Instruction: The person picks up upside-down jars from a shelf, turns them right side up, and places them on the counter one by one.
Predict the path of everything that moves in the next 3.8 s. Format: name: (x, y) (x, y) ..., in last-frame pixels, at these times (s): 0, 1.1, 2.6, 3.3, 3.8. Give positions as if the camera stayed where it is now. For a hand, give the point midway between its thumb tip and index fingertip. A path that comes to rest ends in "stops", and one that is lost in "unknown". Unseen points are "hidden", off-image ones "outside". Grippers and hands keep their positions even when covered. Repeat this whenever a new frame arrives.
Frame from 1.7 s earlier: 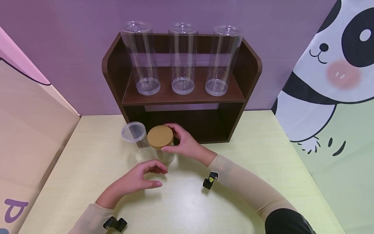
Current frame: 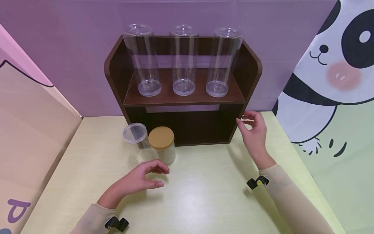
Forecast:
tall clear plastic jar: (144, 62) (144, 62) (144, 62) (144, 62) (145, 70)
left hand: (161, 176) (161, 158) (139, 73) (140, 73) (141, 82)

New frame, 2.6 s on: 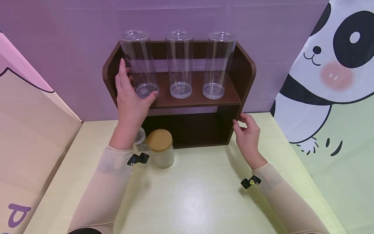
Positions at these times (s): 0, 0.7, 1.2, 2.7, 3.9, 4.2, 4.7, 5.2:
tall clear plastic jar: (141, 66) (142, 67) (143, 74) (183, 124) (192, 147) (195, 150) stops
left hand: (137, 77) (138, 77) (138, 85) (175, 134) (184, 153) (186, 156) (186, 158) (187, 161)
right hand: (229, 117) (229, 118) (229, 118) (228, 118) (232, 117) (207, 126) (189, 136) (193, 135)

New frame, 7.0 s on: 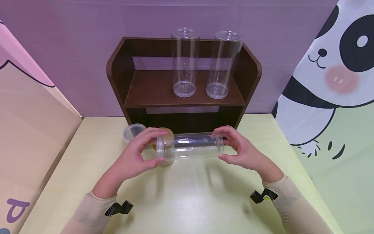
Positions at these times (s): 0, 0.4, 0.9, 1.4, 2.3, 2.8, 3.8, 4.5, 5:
tall clear plastic jar: (191, 146) (189, 145) (187, 148) (189, 151) (192, 154) (191, 154) (192, 151) (186, 139) (185, 140)
left hand: (162, 146) (160, 141) (168, 138) (183, 139) (195, 143) (194, 143) (166, 135) (132, 127) (133, 127)
right hand: (211, 144) (208, 146) (199, 155) (194, 158) (189, 158) (187, 159) (188, 156) (183, 146) (183, 148)

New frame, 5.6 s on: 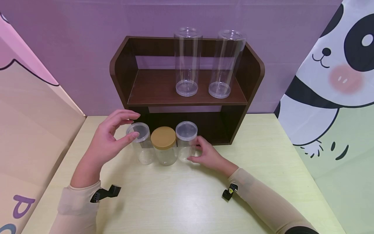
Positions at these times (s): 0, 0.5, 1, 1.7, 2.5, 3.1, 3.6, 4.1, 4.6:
right hand: (184, 150) (184, 150) (186, 149) (230, 122) (236, 112) stops

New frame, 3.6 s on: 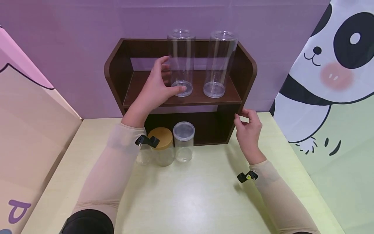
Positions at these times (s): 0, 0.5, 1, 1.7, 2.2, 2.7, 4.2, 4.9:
tall clear plastic jar: (182, 64) (182, 64) (182, 64) (177, 74) (174, 97) (176, 121) (184, 156) (185, 157)
left hand: (172, 74) (176, 76) (177, 78) (174, 90) (171, 113) (172, 135) (180, 162) (180, 163)
right hand: (231, 113) (231, 113) (231, 113) (231, 113) (231, 113) (231, 113) (231, 113) (222, 121)

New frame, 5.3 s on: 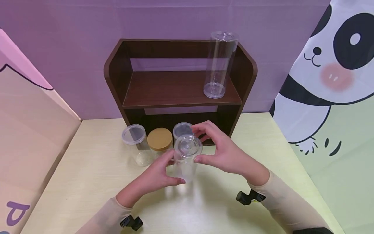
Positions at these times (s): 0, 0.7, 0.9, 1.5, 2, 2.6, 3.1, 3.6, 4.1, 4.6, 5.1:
tall clear plastic jar: (186, 159) (188, 160) (188, 159) (192, 158) (191, 159) (185, 150) (184, 152) (178, 157) (183, 160) (185, 160) (187, 159)
left hand: (181, 166) (182, 166) (181, 167) (176, 168) (168, 166) (155, 153) (154, 151) (161, 146) (181, 148) (186, 148) (178, 145)
right hand: (186, 144) (183, 145) (183, 144) (197, 143) (208, 148) (207, 146) (203, 152) (192, 164) (183, 167) (182, 164) (184, 163)

